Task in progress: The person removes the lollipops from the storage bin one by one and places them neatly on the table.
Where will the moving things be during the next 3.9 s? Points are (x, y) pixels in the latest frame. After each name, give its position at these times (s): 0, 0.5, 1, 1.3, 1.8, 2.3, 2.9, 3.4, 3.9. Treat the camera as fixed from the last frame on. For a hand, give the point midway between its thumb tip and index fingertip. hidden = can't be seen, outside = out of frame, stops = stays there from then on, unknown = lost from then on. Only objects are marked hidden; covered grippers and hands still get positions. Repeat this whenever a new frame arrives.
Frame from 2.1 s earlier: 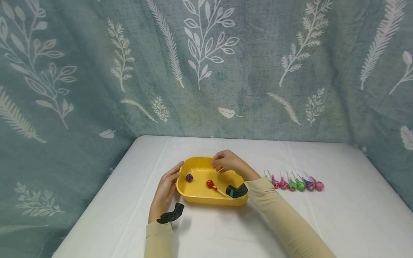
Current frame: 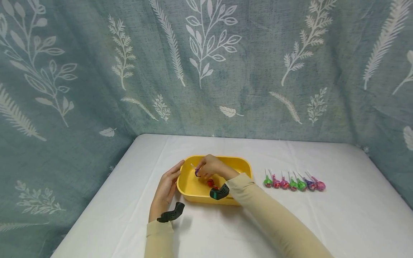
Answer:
purple lollipop: (197, 173) (214, 170) (235, 174) (246, 175) (263, 179) (286, 183) (317, 184) (332, 184) (329, 185)
right hand: (202, 171) (218, 169) (237, 172) (248, 172) (264, 174) (287, 179) (319, 178) (336, 180) (332, 179)

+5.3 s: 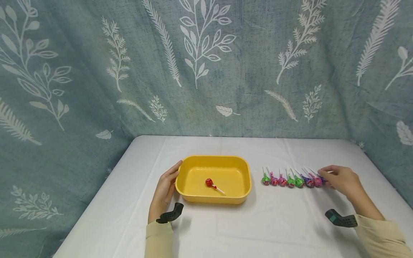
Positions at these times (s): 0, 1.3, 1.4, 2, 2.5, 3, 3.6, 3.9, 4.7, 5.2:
red lollipop: (210, 183) (210, 183) (210, 183) (210, 183) (209, 185) (210, 185) (213, 185) (217, 182) (241, 169) (255, 170)
right hand: (320, 169) (225, 165) (221, 166) (213, 177) (215, 181) (216, 182) (219, 183) (223, 181) (244, 167) (257, 169)

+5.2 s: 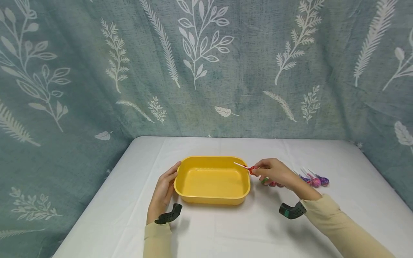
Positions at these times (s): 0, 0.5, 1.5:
red lollipop: (253, 171) (269, 172) hidden
right hand: (255, 170) (272, 170) unknown

